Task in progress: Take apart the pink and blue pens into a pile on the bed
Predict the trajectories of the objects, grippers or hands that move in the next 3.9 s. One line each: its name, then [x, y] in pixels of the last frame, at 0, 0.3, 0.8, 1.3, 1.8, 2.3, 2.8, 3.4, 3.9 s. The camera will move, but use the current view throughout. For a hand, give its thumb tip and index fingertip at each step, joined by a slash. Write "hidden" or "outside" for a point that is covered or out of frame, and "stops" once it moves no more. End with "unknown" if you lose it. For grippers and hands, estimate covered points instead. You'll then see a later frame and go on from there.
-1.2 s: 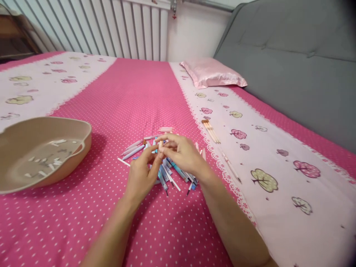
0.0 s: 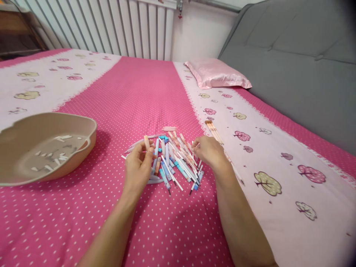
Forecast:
peach pink pen barrel: [147, 145] [147, 145] [147, 145] [146, 145] [147, 145] [162, 152] [168, 153] [167, 152] [163, 151]
white pen refill: hidden hidden hidden hidden [174, 166] [187, 124] [182, 122] [176, 127] [165, 141]
left hand: [154, 148]/[154, 144] [154, 148]/[155, 144] [154, 148]/[154, 144] [152, 147]/[153, 144] [154, 148]/[154, 144] [166, 156]/[168, 148] [170, 158]/[172, 154] [170, 159]/[172, 154] [169, 157]/[170, 147]
right hand: [197, 149]/[193, 150] [177, 160]/[177, 161] [167, 165]/[169, 161] [172, 168]/[168, 161] [180, 169]/[171, 166] [183, 134]/[191, 106] [180, 133]/[195, 97] [174, 136]/[183, 105] [173, 139]/[161, 126]

